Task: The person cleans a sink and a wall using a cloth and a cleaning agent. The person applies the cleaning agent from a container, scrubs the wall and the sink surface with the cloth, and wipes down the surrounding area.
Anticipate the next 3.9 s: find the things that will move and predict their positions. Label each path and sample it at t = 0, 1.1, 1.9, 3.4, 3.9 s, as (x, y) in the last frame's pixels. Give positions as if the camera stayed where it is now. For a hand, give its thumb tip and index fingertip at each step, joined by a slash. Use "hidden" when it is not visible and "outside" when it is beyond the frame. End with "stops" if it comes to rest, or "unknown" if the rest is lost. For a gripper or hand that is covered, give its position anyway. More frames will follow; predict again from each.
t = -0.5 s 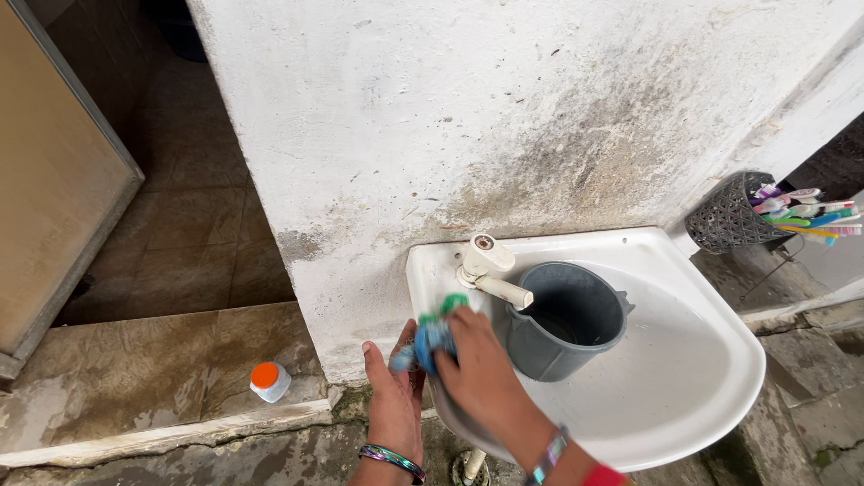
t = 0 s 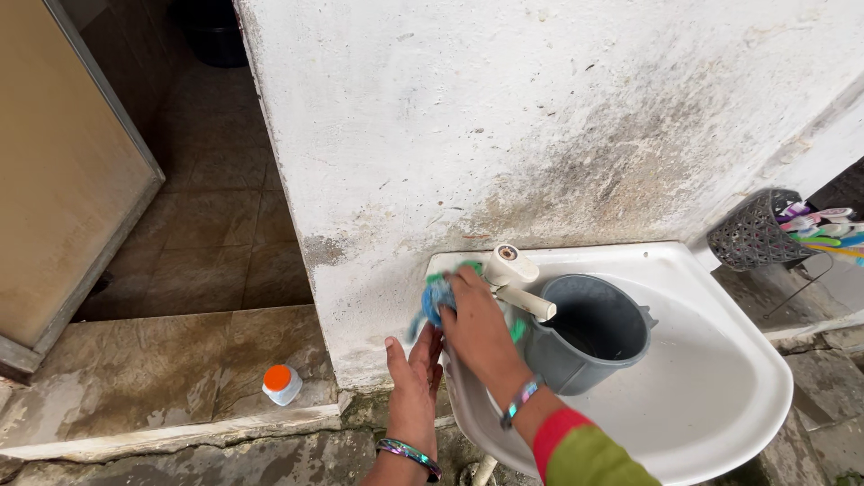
blue and green cloth: (448, 297) (446, 289) (446, 289) (465, 414) (523, 463)
left hand: (388, 339)/(431, 324) (382, 340)/(428, 327) (385, 338)/(428, 328) (384, 387)/(434, 383) (401, 393)/(447, 379)
right hand: (442, 306)/(444, 277) (437, 301)/(441, 271) (439, 303)/(440, 275) (474, 440)/(471, 396) outside/(519, 448)

